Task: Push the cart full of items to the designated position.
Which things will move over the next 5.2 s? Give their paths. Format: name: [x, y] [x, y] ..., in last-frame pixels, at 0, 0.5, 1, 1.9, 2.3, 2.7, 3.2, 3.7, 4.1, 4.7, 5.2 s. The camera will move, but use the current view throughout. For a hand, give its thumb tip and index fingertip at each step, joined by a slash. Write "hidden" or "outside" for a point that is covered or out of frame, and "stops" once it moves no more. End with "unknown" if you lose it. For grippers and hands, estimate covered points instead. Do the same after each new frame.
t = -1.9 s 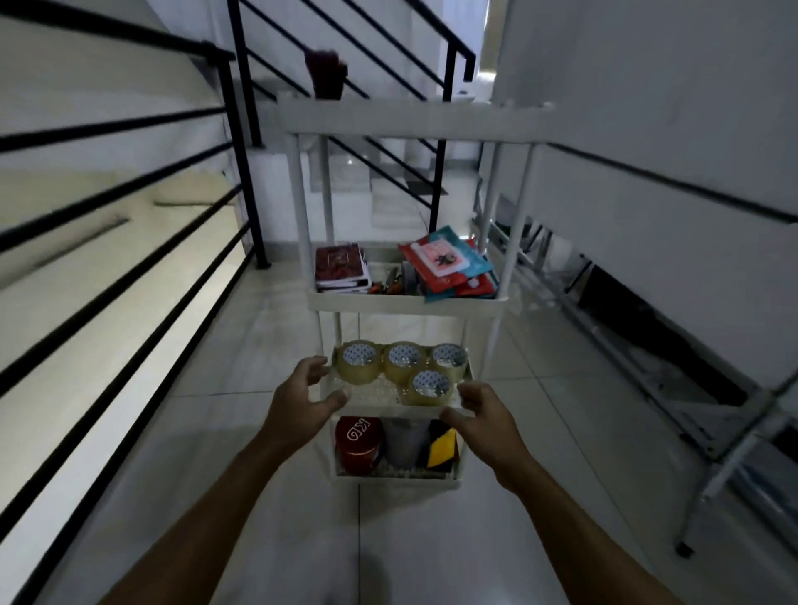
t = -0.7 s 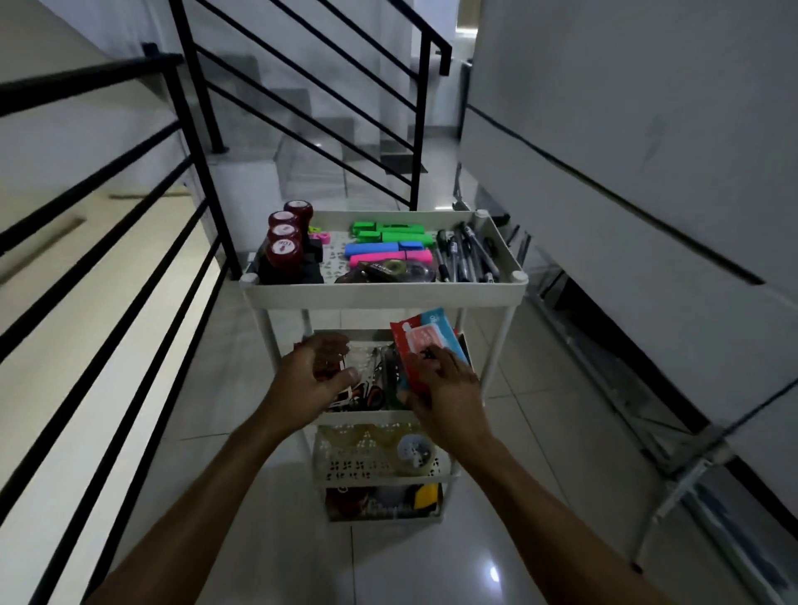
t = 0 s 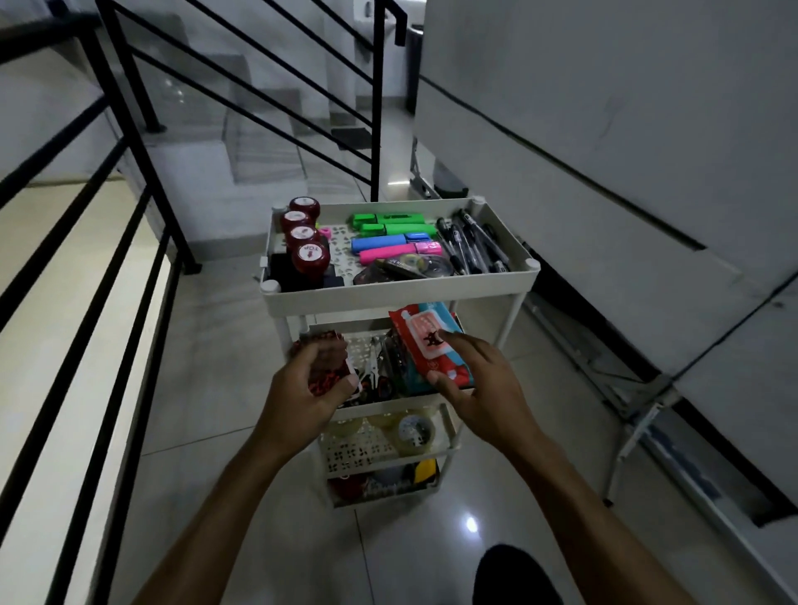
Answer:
white four-tier cart: [389, 343] [389, 343] [389, 343] [381, 341] [381, 338] [403, 329] [470, 300] [532, 273] [537, 257] [555, 253] [617, 241]
left hand: [356, 378]/[347, 347] [390, 388]/[379, 359] [405, 272]/[393, 228] [362, 263]/[281, 226] [355, 280]/[285, 226] [383, 274]/[319, 220] [474, 238]/[416, 195] [549, 202]/[498, 170] [552, 178]/[509, 150] [557, 180]/[513, 151] [622, 166]/[574, 152]
right hand: [431, 373]/[446, 334] [456, 381]/[461, 333] [504, 289]/[498, 227] [477, 291]/[494, 211] [475, 288]/[487, 225] [500, 280]/[500, 224] [576, 260]/[579, 213] [641, 239]/[648, 203] [635, 233]/[644, 186] [649, 245]/[656, 197] [709, 232]/[729, 203]

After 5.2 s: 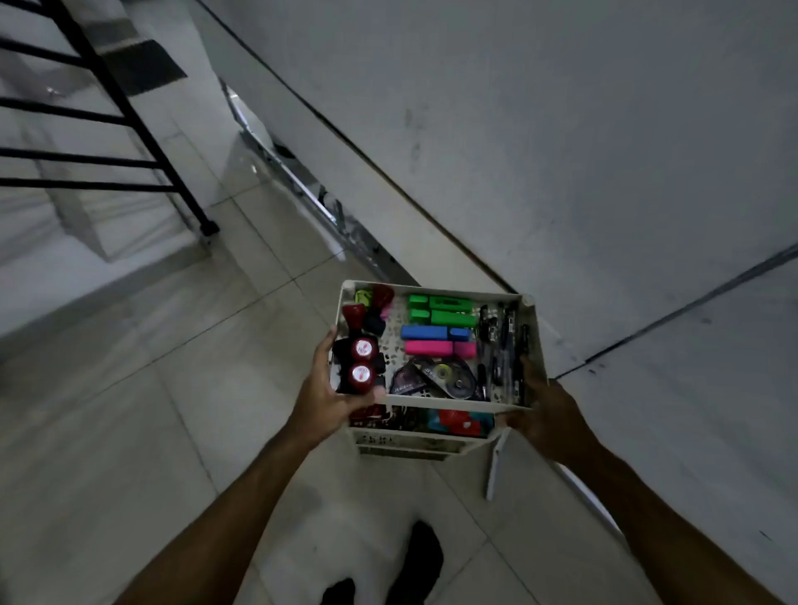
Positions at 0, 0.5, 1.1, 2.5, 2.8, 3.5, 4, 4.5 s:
white four-tier cart: [431, 368] [487, 342] [481, 321] [486, 327] [486, 327] [486, 327] [486, 327] [480, 334]
red-handled rubber stamp: [380, 302] [380, 302] [380, 302] [489, 231] [489, 226] [478, 238] stops
red-handled rubber stamp: [357, 317] [357, 317] [357, 317] [460, 234] [465, 243] stops
left hand: [385, 396]/[341, 330] [445, 325]/[437, 265] [434, 287]/[440, 234] [469, 230]/[475, 224] [462, 250]/[474, 235] [468, 249]/[479, 224] [444, 280]/[467, 222] [428, 311]/[436, 221]
right hand: [500, 418]/[524, 355] [529, 408]/[578, 369] [516, 375]/[563, 338] [515, 260]/[498, 221] [490, 240]/[486, 221] [481, 266]/[493, 230] [494, 276]/[520, 235] [517, 344]/[594, 335]

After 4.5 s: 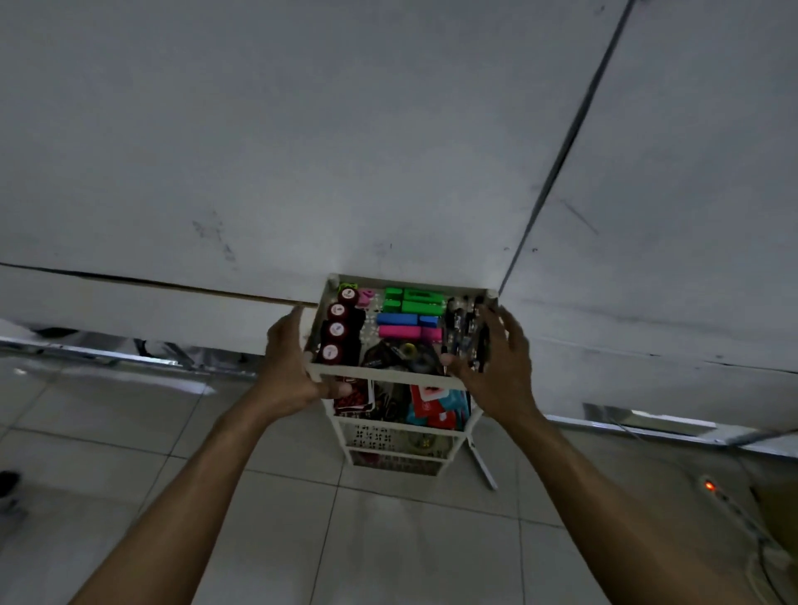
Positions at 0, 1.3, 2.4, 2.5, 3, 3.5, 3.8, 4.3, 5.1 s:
white four-tier cart: [401, 368] [401, 397] [403, 389] [403, 388] [403, 389] [407, 371] [409, 363] [411, 356] [407, 366]
left hand: [353, 386]/[300, 304] [340, 368]/[323, 380] [345, 396]/[324, 410] [345, 396]/[326, 409] [341, 397]/[329, 410] [357, 431]/[345, 419] [348, 422]/[341, 428] [351, 430]/[345, 437] [361, 454]/[355, 439]
right hand: [443, 357]/[486, 309] [472, 378]/[475, 395] [462, 399]/[470, 418] [460, 402]/[468, 419] [457, 404]/[463, 419] [431, 440]/[451, 437] [447, 428]/[450, 448] [439, 440]/[442, 455] [428, 456]/[442, 445]

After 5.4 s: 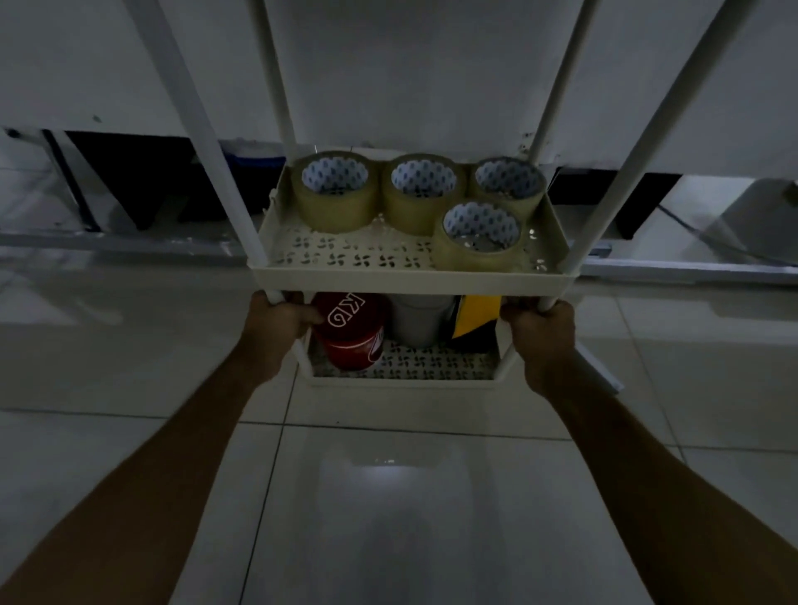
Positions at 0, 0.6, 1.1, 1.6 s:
white four-tier cart: [414, 175] [411, 191] [409, 195] [413, 169]
left hand: [317, 319]/[308, 317] [318, 340]/[296, 343] [320, 353]/[306, 357] [329, 360]/[323, 352]
right hand: [501, 317]/[507, 317] [497, 348]/[513, 327] [490, 347]/[513, 353] [479, 351]/[491, 343]

